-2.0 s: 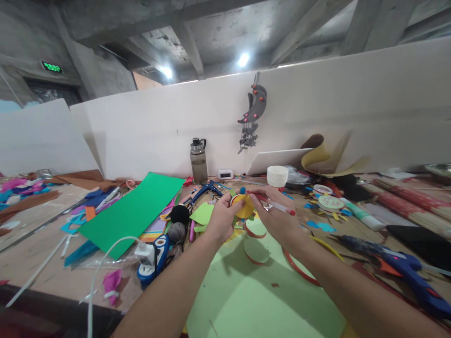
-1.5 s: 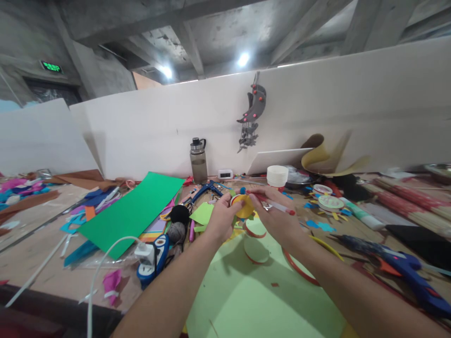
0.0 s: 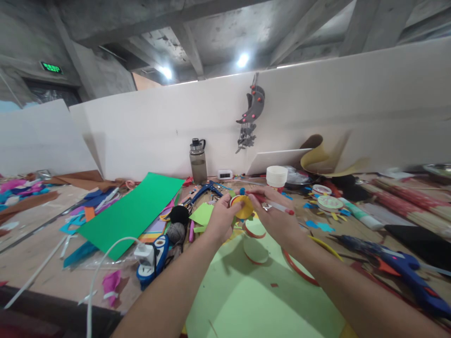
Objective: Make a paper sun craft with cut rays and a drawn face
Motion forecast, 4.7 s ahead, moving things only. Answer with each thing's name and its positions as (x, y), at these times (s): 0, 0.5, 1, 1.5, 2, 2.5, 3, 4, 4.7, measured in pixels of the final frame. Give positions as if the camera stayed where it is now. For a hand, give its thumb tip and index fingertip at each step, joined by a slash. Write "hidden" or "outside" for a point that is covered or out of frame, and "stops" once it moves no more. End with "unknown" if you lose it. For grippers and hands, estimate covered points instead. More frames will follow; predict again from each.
clear red pen: (273, 204) (273, 204) (276, 203) (273, 205) (273, 205) (273, 205) (275, 204) (275, 203) (292, 198)
left hand: (248, 200)/(243, 198) (248, 201)/(243, 197) (249, 200)/(244, 195) (250, 201)/(247, 191) (250, 201)/(247, 195) (250, 202)/(246, 193) (249, 202)/(246, 194) (249, 202)/(245, 194) (237, 197)/(232, 197)
right hand: (251, 195)/(249, 192) (251, 195)/(248, 191) (251, 194)/(248, 191) (250, 196)/(247, 192) (250, 197)/(247, 192) (250, 196)/(247, 192) (251, 196)/(248, 191) (251, 194)/(249, 191) (267, 184)/(262, 180)

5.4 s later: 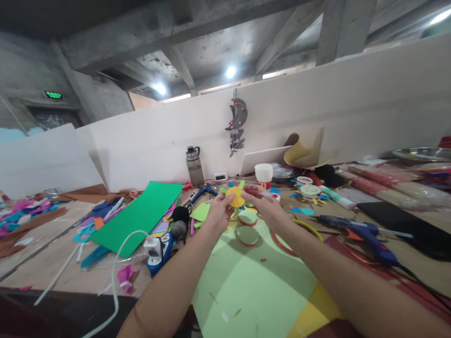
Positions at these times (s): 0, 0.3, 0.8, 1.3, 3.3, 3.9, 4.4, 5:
yellow paper sun: (235, 197) (236, 196) (229, 190) (229, 190) (241, 214) (249, 224) stops
clear red pen: (262, 193) (266, 193) (262, 194) (266, 194) (273, 240) stops
white marker with red end: hidden hidden hidden hidden hidden (257, 187) (248, 196) (245, 197)
left hand: (236, 194)/(232, 192) (236, 193)/(233, 192) (225, 188)/(226, 190) (225, 188)/(227, 187) (243, 212)/(236, 203) (251, 222)/(242, 208) (245, 207)/(244, 209) (242, 206)/(242, 213)

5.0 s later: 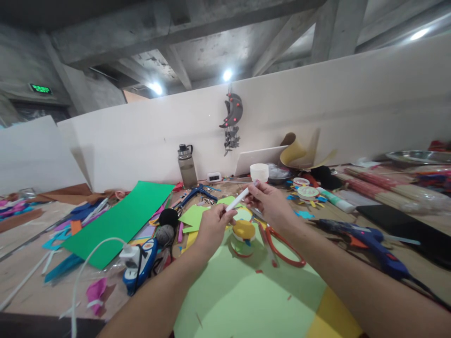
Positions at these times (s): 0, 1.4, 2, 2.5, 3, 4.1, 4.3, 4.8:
yellow paper sun: (244, 230) (244, 230) (244, 230) (244, 230) (245, 229) (237, 210) (233, 207) (233, 198)
white marker with red end: (238, 199) (236, 202) (235, 202) (230, 210) (248, 201) (260, 182) (263, 185) (261, 187)
left hand: (235, 209)/(234, 217) (234, 209)/(234, 219) (235, 206)/(236, 215) (238, 208)/(235, 217) (240, 220)/(231, 232) (235, 208)/(231, 204) (232, 204)/(228, 203) (233, 194)/(227, 192)
right hand: (248, 185)/(247, 189) (269, 175)/(266, 178) (262, 200)/(264, 194) (240, 210)/(238, 211) (260, 216)/(254, 208) (256, 185)/(251, 183) (254, 184)/(255, 181) (252, 185)/(251, 185)

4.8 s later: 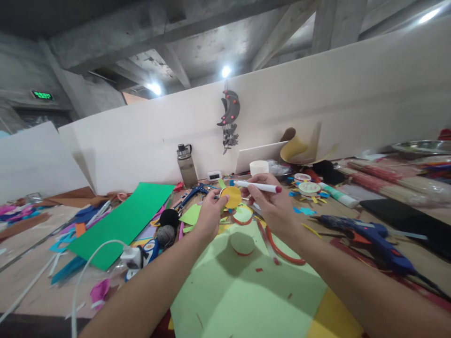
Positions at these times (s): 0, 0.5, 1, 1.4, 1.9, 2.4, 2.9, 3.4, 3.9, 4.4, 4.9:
white marker with red end: (258, 186) (253, 198) (250, 205) (249, 207) (249, 207) (249, 206) (250, 205) (250, 205) (251, 204) (251, 204) (261, 188)
left hand: (232, 194)/(226, 192) (223, 194)/(226, 194) (225, 196)/(224, 195) (226, 198)/(225, 197) (226, 199)/(225, 198) (227, 199)/(224, 198) (226, 198)/(223, 199) (225, 198)/(223, 198) (223, 198)/(223, 198) (222, 197)/(222, 197) (218, 191)/(222, 190)
right hand: (249, 185)/(249, 183) (241, 195)/(243, 193) (237, 202)/(237, 195) (237, 204)/(236, 198) (237, 203)/(236, 198) (237, 203)/(237, 198) (238, 201)/(238, 197) (239, 202)/(238, 197) (240, 201)/(239, 197) (240, 201)/(239, 197) (246, 188)/(247, 184)

